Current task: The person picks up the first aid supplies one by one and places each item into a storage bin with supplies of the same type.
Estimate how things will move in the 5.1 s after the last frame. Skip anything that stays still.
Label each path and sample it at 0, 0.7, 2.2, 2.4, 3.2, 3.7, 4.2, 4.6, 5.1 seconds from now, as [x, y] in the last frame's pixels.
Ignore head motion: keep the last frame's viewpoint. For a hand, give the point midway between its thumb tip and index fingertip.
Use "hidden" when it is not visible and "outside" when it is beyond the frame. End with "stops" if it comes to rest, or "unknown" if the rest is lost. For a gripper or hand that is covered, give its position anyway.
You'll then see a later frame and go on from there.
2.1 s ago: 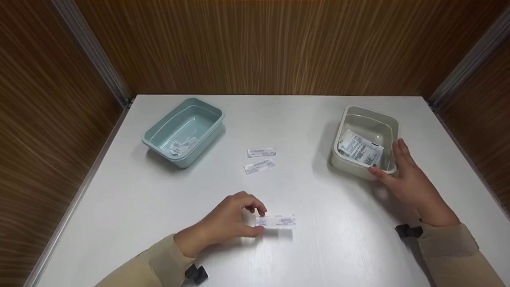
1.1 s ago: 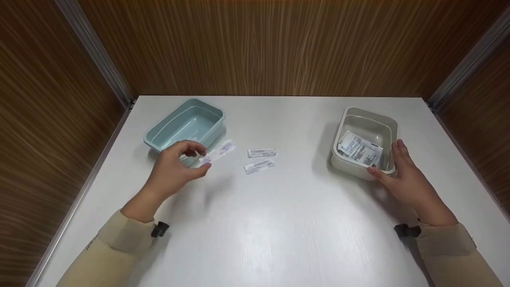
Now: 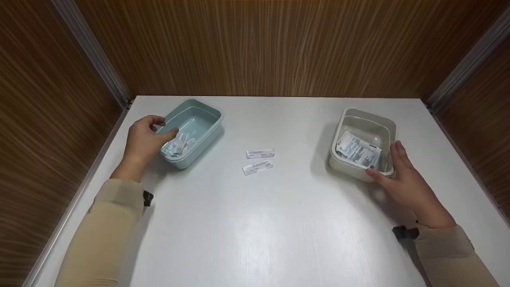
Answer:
white wrapped adhesive bandage: [257, 167] [257, 167] [257, 169] [259, 169] [240, 148] [203, 127] [179, 118] [187, 141] [187, 141]
left hand: [176, 123] [235, 145] [251, 171] [253, 170] [235, 154] [201, 134] [177, 125] [180, 120] [215, 124]

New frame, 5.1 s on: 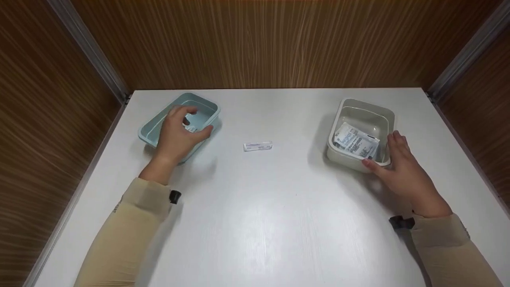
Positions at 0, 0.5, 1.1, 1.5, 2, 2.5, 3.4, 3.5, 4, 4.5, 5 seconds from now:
white wrapped adhesive bandage: [257, 146] [257, 146] [257, 146] [257, 146] [258, 146] [257, 146] [249, 133] [248, 134] [228, 126] [190, 114] [172, 112]
left hand: [211, 117] [245, 130] [254, 136] [255, 144] [254, 145] [253, 148] [245, 139] [244, 139] [225, 132] [190, 119] [174, 117]

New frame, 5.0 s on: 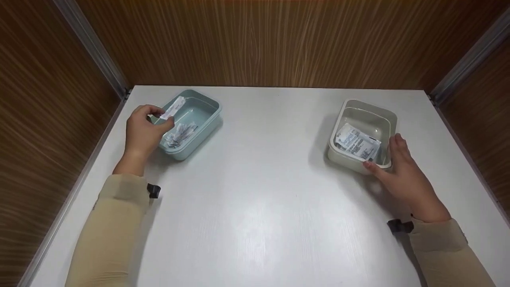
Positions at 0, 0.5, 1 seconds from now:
white wrapped adhesive bandage: [173, 108] [179, 131] hidden

